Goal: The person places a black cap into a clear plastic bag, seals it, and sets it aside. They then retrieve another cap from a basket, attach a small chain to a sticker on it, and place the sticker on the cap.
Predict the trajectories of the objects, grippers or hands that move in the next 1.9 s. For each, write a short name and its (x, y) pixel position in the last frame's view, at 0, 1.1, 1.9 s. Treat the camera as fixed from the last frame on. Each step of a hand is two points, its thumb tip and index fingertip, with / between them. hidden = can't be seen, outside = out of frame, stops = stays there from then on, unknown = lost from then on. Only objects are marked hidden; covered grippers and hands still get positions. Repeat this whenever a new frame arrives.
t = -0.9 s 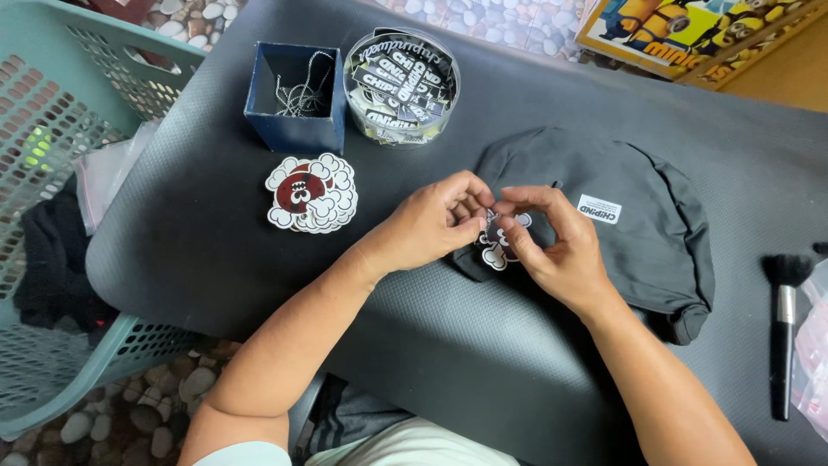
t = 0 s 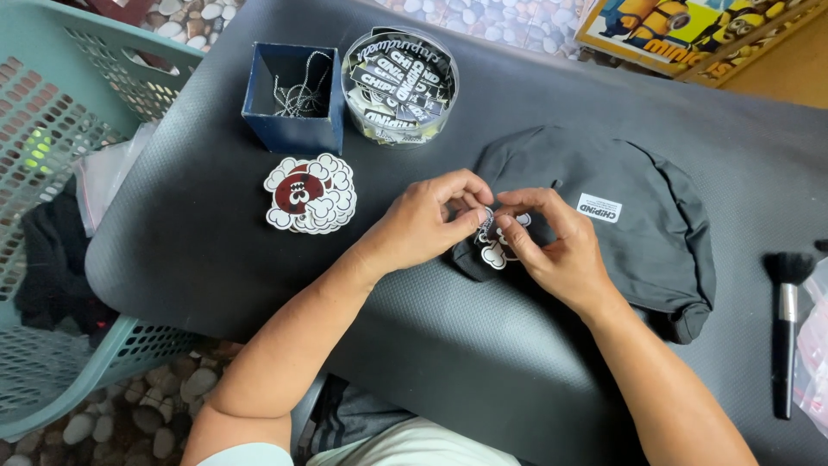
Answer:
left hand: (480, 214)/(488, 201) (479, 212)/(487, 196) (481, 233)/(492, 208)
right hand: (501, 220)/(502, 199) (487, 238)/(498, 191) (496, 232)/(501, 193)

